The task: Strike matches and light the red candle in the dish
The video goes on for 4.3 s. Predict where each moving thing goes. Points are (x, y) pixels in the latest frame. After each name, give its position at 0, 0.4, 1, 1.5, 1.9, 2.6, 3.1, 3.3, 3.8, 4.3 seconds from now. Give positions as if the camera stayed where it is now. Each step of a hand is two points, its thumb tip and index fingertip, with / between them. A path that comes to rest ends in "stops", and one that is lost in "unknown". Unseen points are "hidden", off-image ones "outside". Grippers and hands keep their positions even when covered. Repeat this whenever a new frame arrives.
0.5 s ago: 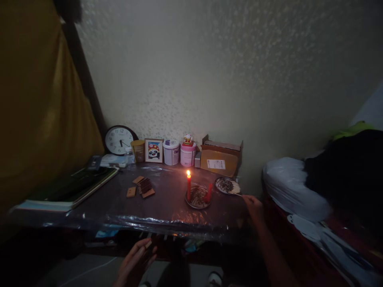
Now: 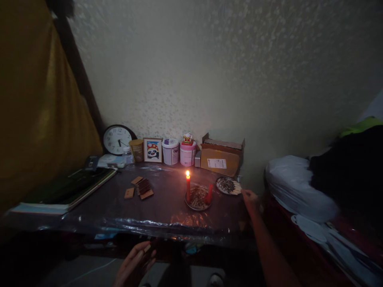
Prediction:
small brown matchbox: (147, 250) (147, 250) (157, 254) (178, 233) stops
left hand: (144, 251)/(147, 245) (144, 250)/(149, 246) (151, 255)/(157, 248) (181, 240)/(181, 231) (179, 242)/(181, 232) (179, 240)/(180, 232) stops
right hand: (242, 190)/(241, 192) (241, 186)/(240, 191) (188, 223)/(185, 230) (186, 235)/(184, 234) (184, 236)/(182, 236) stops

